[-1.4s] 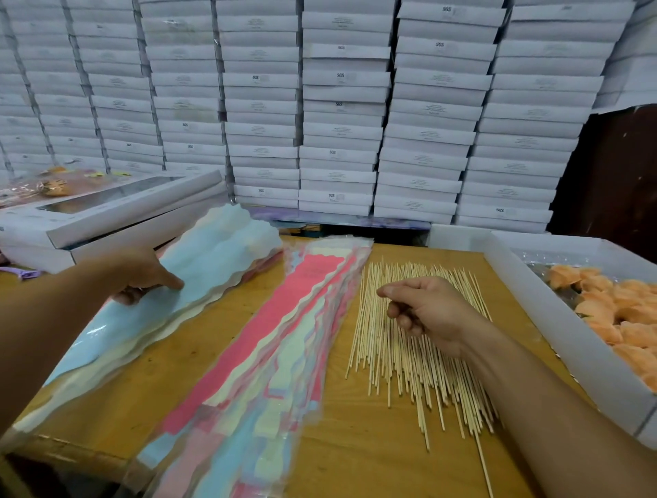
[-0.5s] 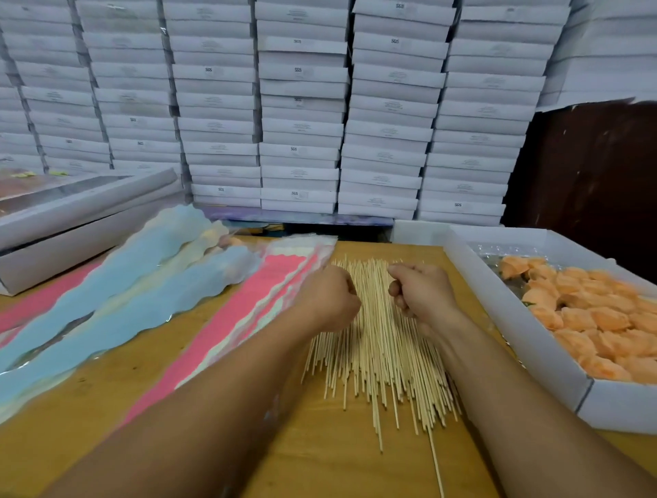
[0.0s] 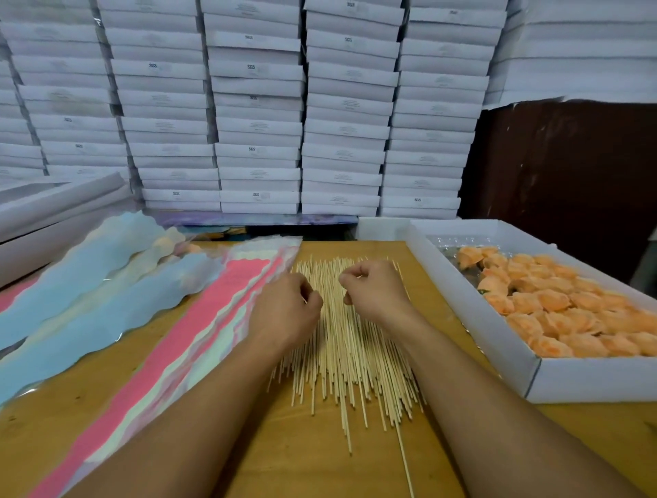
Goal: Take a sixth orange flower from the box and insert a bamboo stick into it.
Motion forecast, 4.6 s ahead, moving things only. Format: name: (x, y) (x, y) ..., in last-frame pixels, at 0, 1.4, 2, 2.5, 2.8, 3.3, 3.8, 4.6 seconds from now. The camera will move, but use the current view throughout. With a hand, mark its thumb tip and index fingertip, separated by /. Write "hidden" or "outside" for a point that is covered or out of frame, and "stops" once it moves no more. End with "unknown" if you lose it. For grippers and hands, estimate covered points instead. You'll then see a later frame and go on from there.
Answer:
orange flower head: hidden hidden (492, 239) (391, 251) (389, 275) (379, 285) (380, 285) (373, 287)
bamboo stick: hidden hidden hidden hidden hidden hidden (323, 330) (312, 309)
left hand: (313, 286)/(312, 295) (320, 288)/(315, 299) (349, 313)/(327, 317) (340, 320)/(321, 325) (332, 318)/(318, 327) (333, 322)/(318, 325) (323, 298)/(314, 313) (317, 272)/(321, 291)
right hand: (343, 271)/(338, 278) (472, 294)/(492, 283) (474, 256)/(490, 242) (379, 261)/(386, 237) (371, 276)/(385, 274) (361, 287)/(376, 281) (364, 284)/(371, 286) (359, 287)/(362, 291)

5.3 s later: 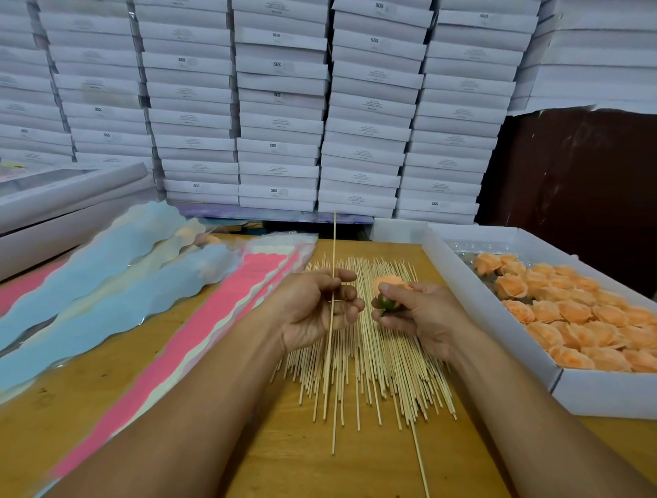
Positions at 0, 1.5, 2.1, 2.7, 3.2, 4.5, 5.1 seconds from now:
orange flower head: (389, 289) (331, 268) (322, 261) (322, 259) (319, 257) stops
bamboo stick: (332, 308) (341, 350) (362, 358) (390, 369) (375, 350) (382, 354) (383, 356)
left hand: (337, 283)/(354, 277) (336, 277)/(335, 271) (324, 265)/(322, 263) (326, 255)/(322, 255) (322, 247)/(323, 254) (322, 249)/(320, 249) (327, 251)/(315, 247)
right hand: (376, 287)/(377, 292) (362, 289)/(372, 308) (371, 295)/(368, 306) (354, 314)/(346, 309) (347, 310)/(328, 291) (347, 310)/(324, 283) (348, 309)/(326, 286)

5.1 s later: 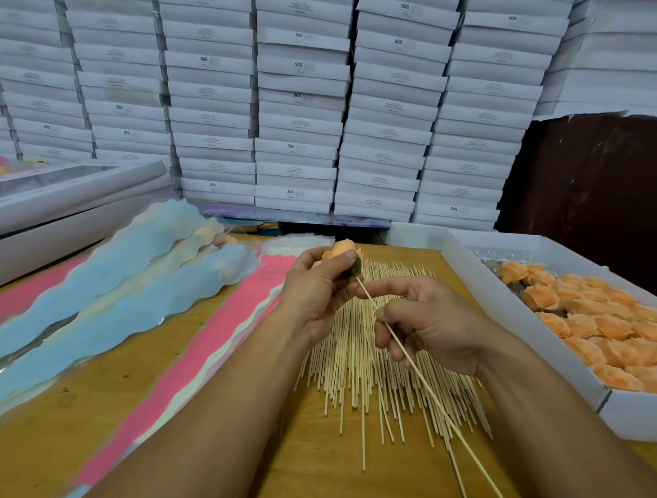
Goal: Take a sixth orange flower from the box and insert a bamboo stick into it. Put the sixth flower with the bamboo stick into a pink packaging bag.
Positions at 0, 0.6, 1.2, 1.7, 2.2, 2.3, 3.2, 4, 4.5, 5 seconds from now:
orange flower head: (344, 257) (341, 261) (370, 250) (385, 253) (380, 256) stops
bamboo stick: (415, 368) (410, 373) (408, 367) (405, 368) (402, 366) (402, 367) (406, 365) (406, 365) (405, 366) (397, 369)
pink packaging bag: (210, 341) (210, 341) (210, 341) (210, 341) (232, 343) (232, 344) (221, 342) (224, 344) (216, 344) (215, 349)
left hand: (353, 255)/(340, 250) (353, 263)/(336, 255) (335, 247)/(331, 250) (263, 266)/(263, 273) (262, 274)/(260, 292) (264, 274)/(262, 292) (250, 280)/(254, 265) (266, 282)/(237, 265) (248, 278)/(237, 278) (249, 268)/(249, 266)
right hand: (376, 317)/(353, 292) (370, 318)/(355, 309) (383, 299)/(370, 298) (387, 297)/(380, 297) (383, 302)/(376, 300) (382, 302)/(375, 300) (386, 301)/(377, 300) (385, 302)/(377, 300) (386, 301)/(377, 299) (380, 304)/(374, 302)

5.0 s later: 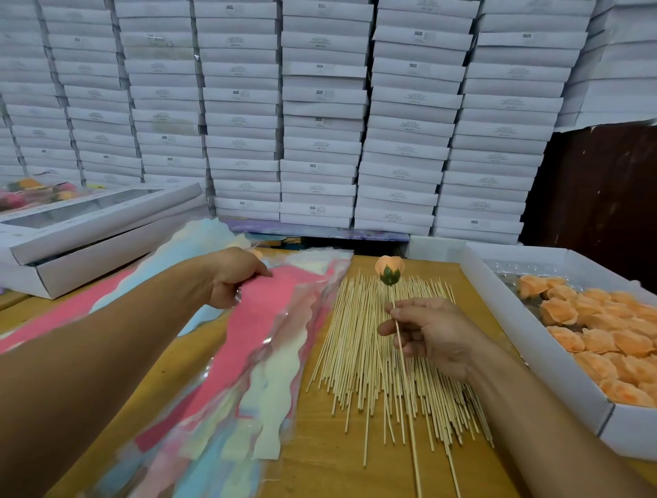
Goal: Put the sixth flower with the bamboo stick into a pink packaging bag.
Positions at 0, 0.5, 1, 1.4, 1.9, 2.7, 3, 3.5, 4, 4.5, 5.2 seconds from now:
orange flower head: (389, 270) (382, 267) (369, 275) (356, 278) (350, 276) (439, 252) (485, 249) (518, 252) (480, 240) (435, 231) (368, 245)
bamboo stick: (404, 377) (396, 376) (392, 385) (395, 386) (399, 383) (422, 287) (411, 265) (442, 270) (408, 286) (388, 300) (354, 332)
pink packaging bag: (236, 349) (293, 405) (367, 415) (339, 408) (329, 398) (288, 386) (291, 388) (291, 398) (301, 402) (318, 398) (321, 393)
left hand: (270, 279)/(270, 277) (323, 346)/(324, 350) (346, 376)/(346, 381) (331, 369)/(333, 368) (341, 303)/(341, 309) (348, 321)/(337, 265) (346, 329)/(343, 297) (345, 333)/(332, 303) (346, 323)/(343, 321) (346, 310)/(349, 318) (344, 299)/(347, 306)
right hand: (388, 314)/(383, 312) (380, 308)/(369, 309) (370, 322)/(364, 318) (366, 331)/(358, 328) (368, 331)/(357, 327) (421, 268)/(411, 265) (440, 251)/(432, 249) (453, 261)/(444, 260) (429, 265)/(422, 264) (402, 265)/(393, 269) (349, 298)/(344, 290)

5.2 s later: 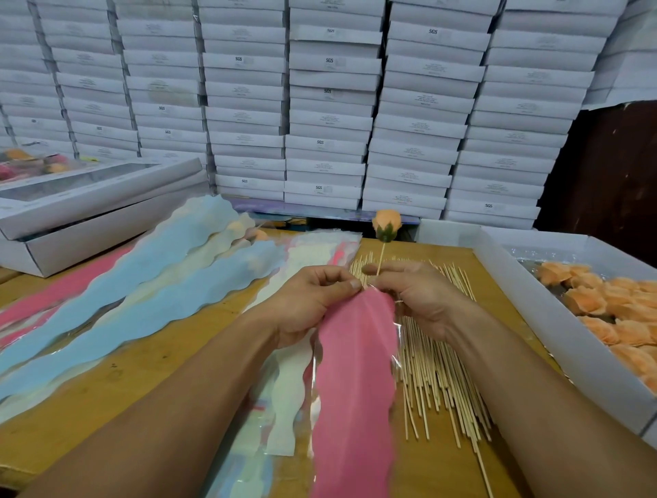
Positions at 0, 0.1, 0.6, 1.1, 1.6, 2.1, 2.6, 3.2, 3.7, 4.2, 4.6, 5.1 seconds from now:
orange flower head: (386, 225) (386, 233) (386, 244) (389, 242) (378, 266) (377, 272) (375, 279) (366, 294) (356, 300) (344, 294) (335, 288) (326, 289)
bamboo stick: (370, 318) (367, 329) (363, 344) (369, 343) (364, 367) hidden hidden hidden hidden hidden hidden hidden
pink packaging bag: (354, 393) (349, 393) (352, 390) (356, 394) (360, 389) (357, 384) (355, 379) (339, 383) (352, 381) (324, 380) (363, 369) (362, 371)
left hand: (360, 283)/(364, 291) (363, 285)/(367, 293) (365, 283)/(370, 291) (370, 287)/(373, 295) (367, 281)/(371, 289) (361, 273)/(363, 286) (362, 270)/(361, 282) (358, 275)/(356, 281) (353, 267)/(353, 273) (346, 259)/(347, 267) (328, 247)/(331, 257) (320, 246)/(322, 258)
right hand: (365, 282)/(359, 274) (366, 285)/(360, 262) (368, 276)/(365, 276) (378, 245)/(372, 256) (374, 261)/(367, 270) (384, 250)/(376, 274) (390, 238)/(376, 274) (388, 239)/(362, 279) (382, 253)/(360, 287) (352, 281)/(342, 314) (348, 304)/(339, 331) (353, 323)/(354, 341)

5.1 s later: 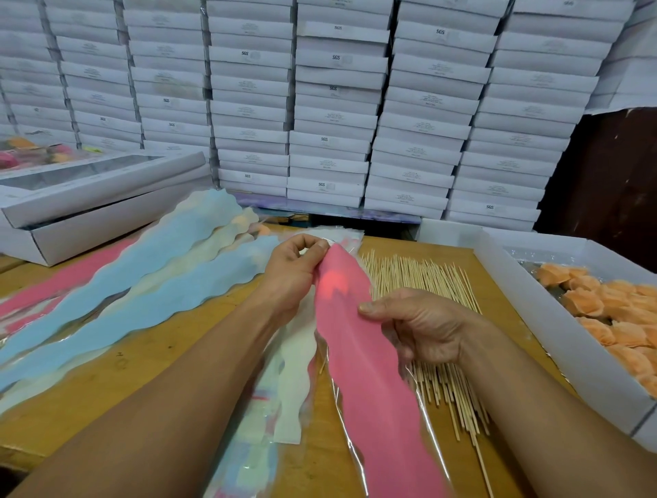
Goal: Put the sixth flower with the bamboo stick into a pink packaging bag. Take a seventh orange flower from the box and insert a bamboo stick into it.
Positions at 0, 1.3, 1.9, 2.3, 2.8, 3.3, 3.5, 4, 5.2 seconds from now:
orange flower head: (331, 284) (343, 218) (425, 206) (365, 170) (342, 205) (301, 170) (275, 161) (233, 198) hidden
pink packaging bag: (364, 365) (364, 330) (365, 305) (347, 266) (323, 255) (275, 235) (233, 245) (157, 267) (217, 271)
left hand: (325, 242)/(326, 254) (327, 229)/(323, 242) (376, 307)/(376, 311) (353, 261)/(355, 265) (335, 242)/(336, 249) (285, 230)/(287, 238) (240, 242)/(238, 248) (161, 276)/(146, 284) (262, 242)/(235, 245)
right hand: (358, 317)/(358, 335) (350, 331)/(345, 329) (366, 281)/(369, 285) (390, 255)/(354, 290) (373, 274)/(355, 302) (370, 284)/(357, 304) (368, 284)/(359, 304) (370, 284)/(362, 305) (381, 285)/(381, 296)

